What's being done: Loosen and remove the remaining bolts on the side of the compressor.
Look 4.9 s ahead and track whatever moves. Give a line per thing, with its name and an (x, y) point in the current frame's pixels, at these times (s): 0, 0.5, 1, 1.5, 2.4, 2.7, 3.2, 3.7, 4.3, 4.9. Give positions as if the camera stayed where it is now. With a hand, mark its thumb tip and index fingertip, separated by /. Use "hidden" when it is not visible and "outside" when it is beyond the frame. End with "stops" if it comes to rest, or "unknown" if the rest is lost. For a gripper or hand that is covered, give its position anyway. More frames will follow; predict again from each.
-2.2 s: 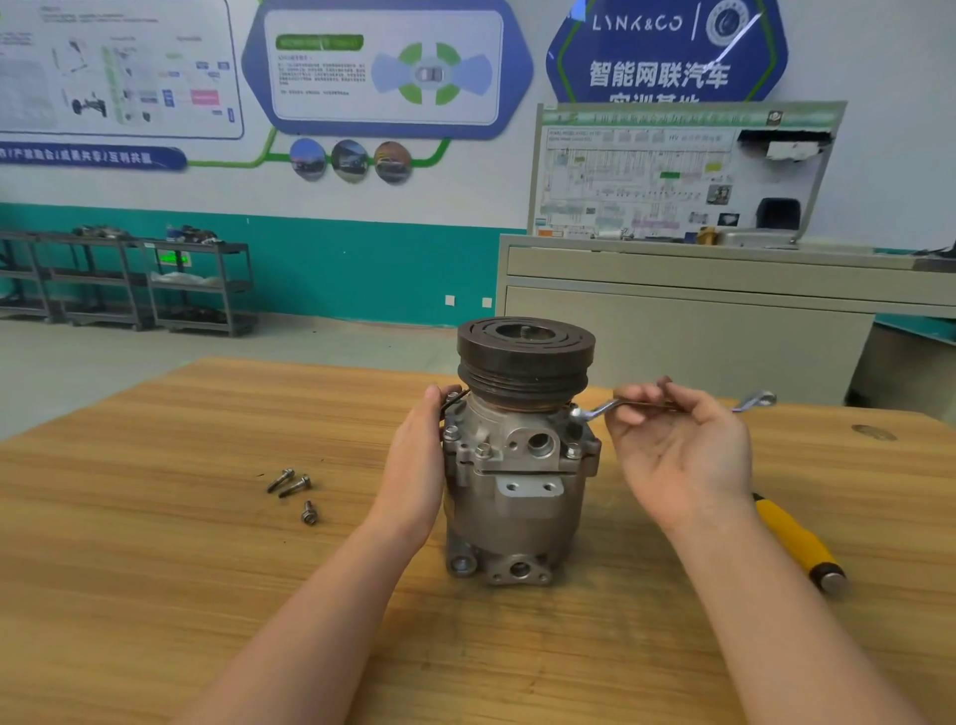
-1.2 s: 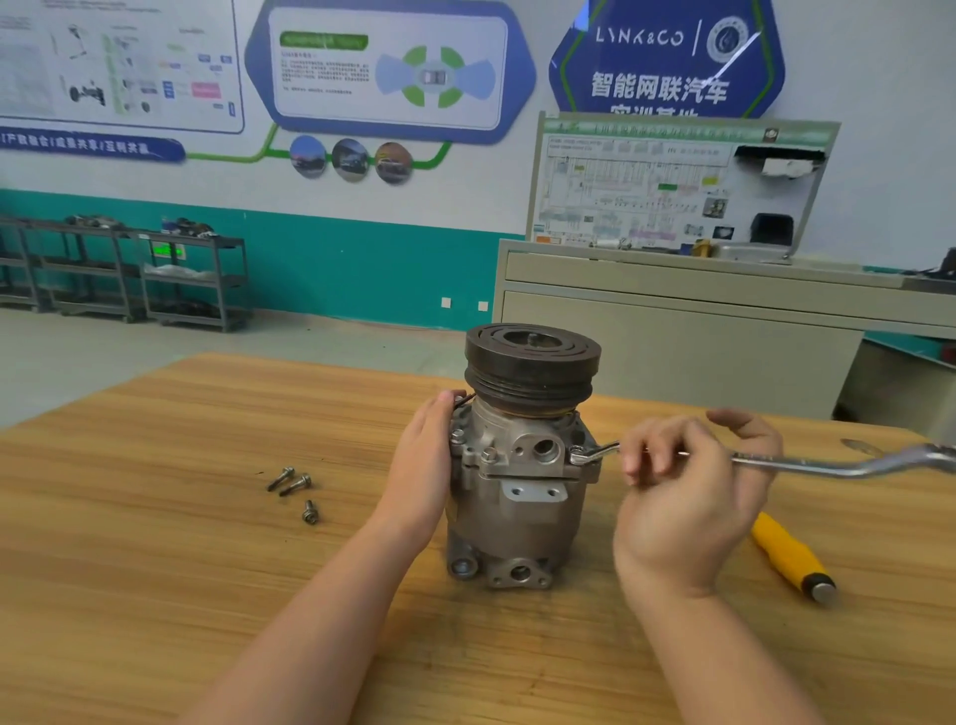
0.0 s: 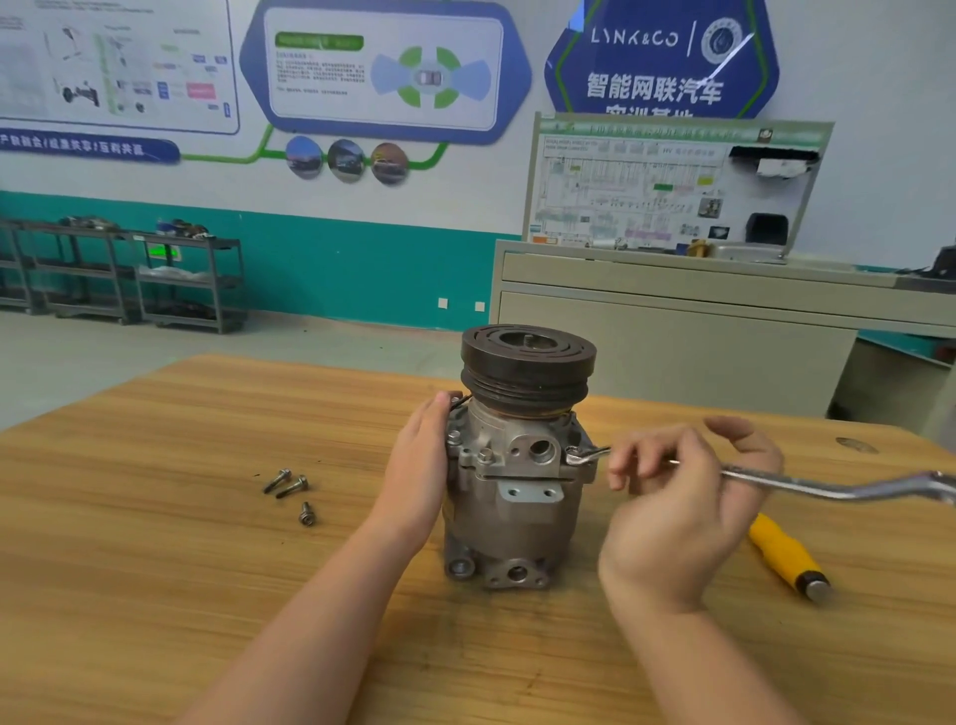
silver offset ring wrench: (739, 474) (729, 434) (731, 455) (650, 553) (733, 451) (655, 407) (725, 383) (699, 424) (717, 436) (708, 450)
left hand: (438, 392)/(463, 388) (440, 392)/(461, 388) (439, 392)/(460, 387) (439, 391)/(465, 388) (439, 390)/(464, 387) (439, 392)/(465, 390) (435, 391)/(466, 397) (425, 399)/(440, 432) (431, 393)/(443, 392) (444, 397)/(462, 392)
right hand: (681, 438)/(711, 420) (697, 417)/(706, 404) (696, 404)/(711, 399) (595, 444)/(565, 431) (696, 414)/(707, 408) (646, 382)/(623, 378) (693, 366)/(685, 359) (638, 403)/(617, 404) (684, 415)/(695, 403) (676, 439)/(691, 427)

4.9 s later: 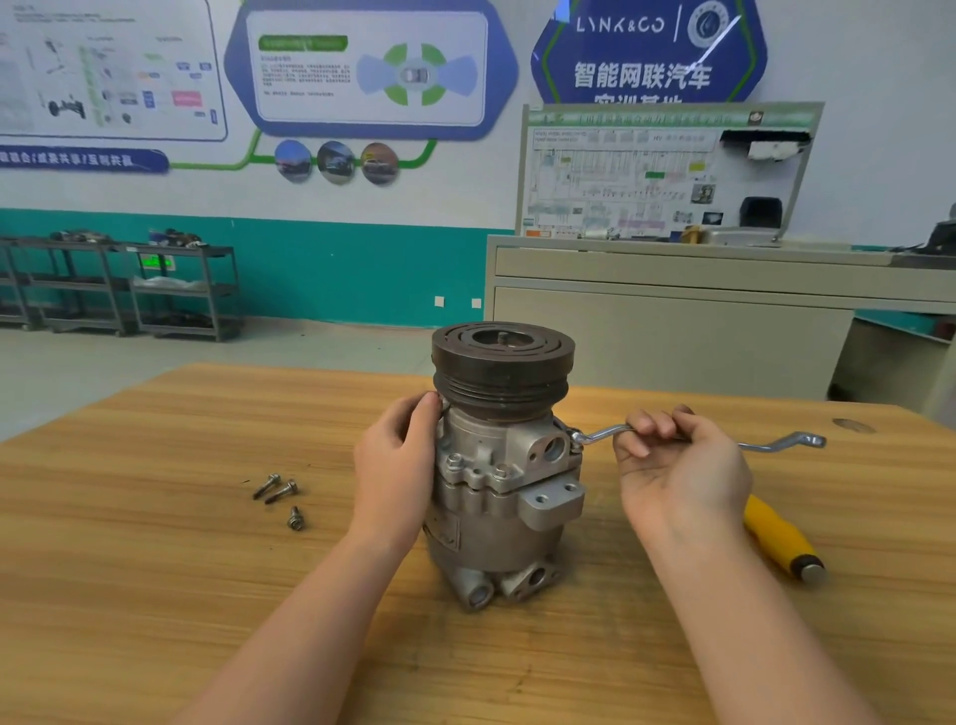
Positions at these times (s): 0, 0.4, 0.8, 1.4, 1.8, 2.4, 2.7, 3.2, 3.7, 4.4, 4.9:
silver offset ring wrench: (695, 437) (717, 465) (727, 429) (730, 384) (711, 396) (735, 443) (669, 419) (711, 419) (711, 452) (659, 400) (715, 390)
left hand: (426, 394)/(446, 389) (425, 394)/(461, 416) (428, 386)/(469, 410) (432, 385)/(477, 401) (434, 383)/(485, 398) (431, 385)/(478, 400) (431, 386)/(478, 401) (432, 387)/(478, 404) (432, 387)/(481, 405) (431, 388)/(477, 399) (432, 388)/(476, 397)
right hand: (662, 427)/(676, 414) (654, 408)/(667, 403) (666, 415)/(687, 397) (702, 362)/(700, 358) (640, 372)/(651, 366) (676, 419)/(701, 400) (655, 403)/(670, 402) (668, 399)/(677, 385) (643, 393)/(655, 396) (636, 388)/(655, 389) (681, 360)/(684, 353)

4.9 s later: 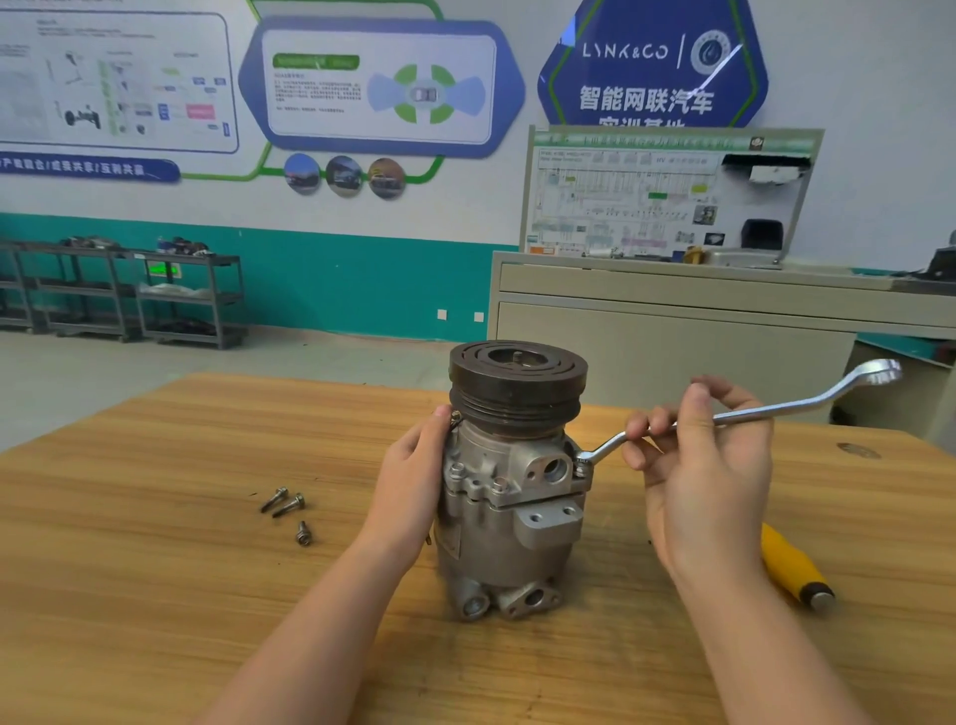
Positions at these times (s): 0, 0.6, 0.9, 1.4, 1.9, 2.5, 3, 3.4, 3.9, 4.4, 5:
silver offset ring wrench: (727, 417) (741, 500) (673, 429) (709, 450) (721, 485) (681, 436) (725, 425) (708, 470) (735, 465) (728, 472) (750, 477)
left hand: (444, 407)/(487, 416) (444, 406)/(485, 414) (443, 406)/(484, 416) (443, 406)/(484, 413) (443, 406)/(480, 409) (435, 413)/(471, 413) (430, 410)/(472, 409) (440, 393)/(489, 407) (441, 397)/(483, 423) (441, 390)/(489, 415) (441, 396)/(466, 380)
right hand: (693, 386)/(697, 380) (685, 440)/(700, 434) (648, 413)/(670, 416) (684, 419)/(684, 427) (685, 421)/(696, 419) (663, 416)/(680, 419) (676, 406)/(688, 394) (653, 425)/(651, 412) (707, 417)/(730, 414) (673, 413)/(706, 416) (707, 439)/(705, 423)

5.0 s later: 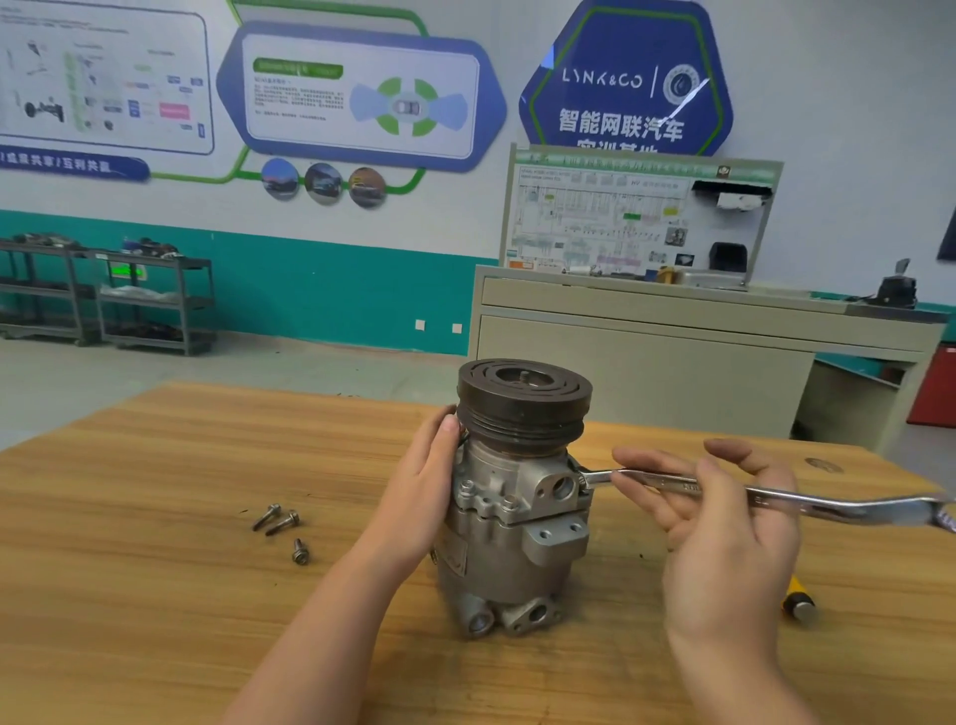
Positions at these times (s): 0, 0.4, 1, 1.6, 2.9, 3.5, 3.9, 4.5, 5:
silver offset ring wrench: (750, 495) (744, 494) (759, 525) (650, 429) (660, 534) (543, 517) (697, 465) (730, 455) (669, 600)
left hand: (447, 413)/(469, 397) (451, 415)/(467, 398) (502, 446)/(454, 386) (538, 514)/(496, 395) (524, 510)/(466, 395) (531, 510)/(477, 393) (526, 502)/(468, 390) (528, 502)/(473, 395) (446, 419)/(456, 397)
right hand: (708, 458)/(709, 444) (693, 457)/(684, 428) (731, 471)/(724, 448) (612, 393)/(619, 433) (572, 439)/(614, 489) (543, 483)/(551, 506) (606, 456)/(634, 464) (624, 425)/(665, 472) (580, 476)/(620, 539)

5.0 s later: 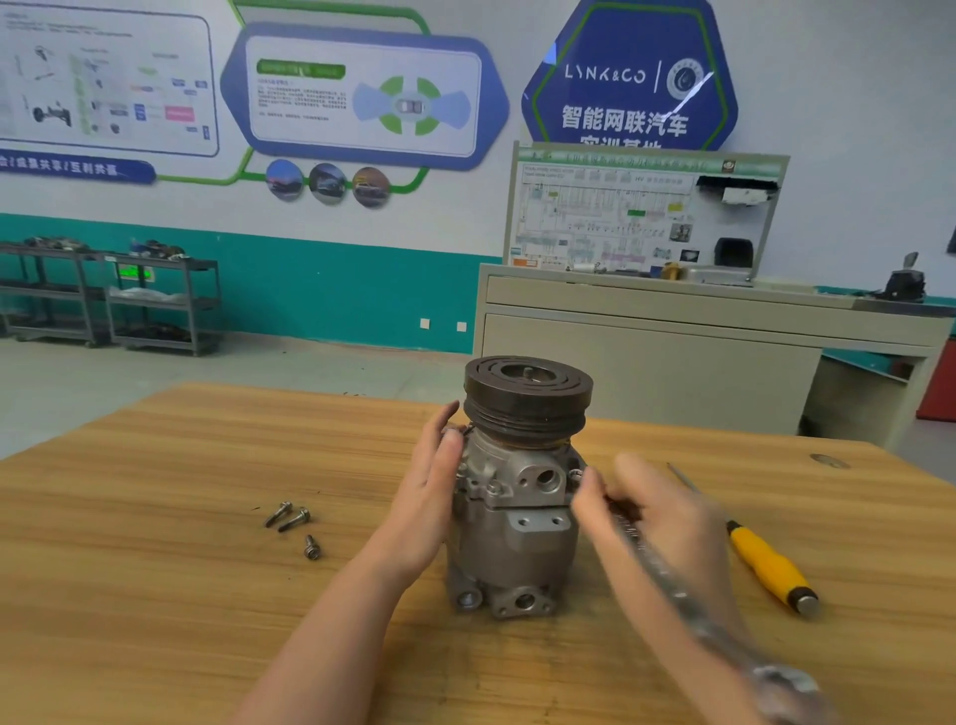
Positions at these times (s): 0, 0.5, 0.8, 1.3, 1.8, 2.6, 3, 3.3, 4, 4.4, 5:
silver offset ring wrench: (672, 592) (686, 461) (733, 464) (657, 587) (689, 466) (661, 609) (690, 459) (723, 460) (733, 532) (671, 450) (738, 464)
left hand: (453, 417)/(462, 395) (456, 430)/(477, 422) (455, 428)/(478, 425) (457, 423)/(479, 425) (456, 423)/(478, 420) (456, 422)/(479, 424) stops
right hand: (585, 473)/(624, 534) (615, 434)/(650, 453) (630, 434)/(680, 469) (588, 473)/(630, 521) (625, 421)/(648, 441) (586, 474)/(622, 534) (620, 425)/(645, 452) (635, 416)/(680, 463) (681, 439)/(629, 498) (626, 406)/(627, 440) (647, 422)/(667, 473)

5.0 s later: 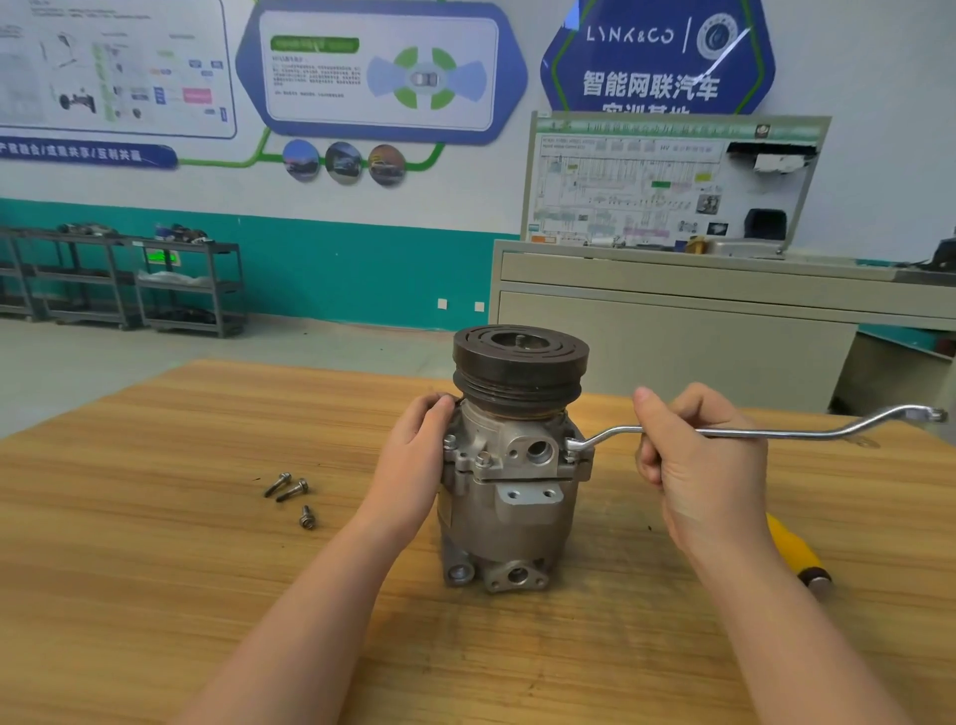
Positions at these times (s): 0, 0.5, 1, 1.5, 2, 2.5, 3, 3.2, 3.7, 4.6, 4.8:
silver offset ring wrench: (739, 433) (728, 516) (725, 427) (748, 457) (735, 504) (723, 433) (689, 563) (737, 496) (738, 443) (720, 506) (703, 537)
left hand: (447, 394)/(470, 399) (448, 392)/(470, 397) (449, 393)/(469, 397) (438, 397)/(455, 410) (432, 403)/(453, 412) (434, 401)/(455, 406) (434, 401)/(459, 409) (430, 398)/(459, 404) (413, 400)/(433, 397) (425, 395)/(444, 385) (430, 395)/(450, 385)
right hand: (643, 390)/(663, 444) (614, 423)/(659, 481) (677, 366)/(673, 404) (645, 394)/(658, 463) (638, 418)/(658, 483) (659, 378)/(665, 414) (592, 415)/(611, 498) (649, 397)/(649, 474) (690, 379)/(675, 418) (628, 404)/(650, 487) (601, 411)/(624, 492)

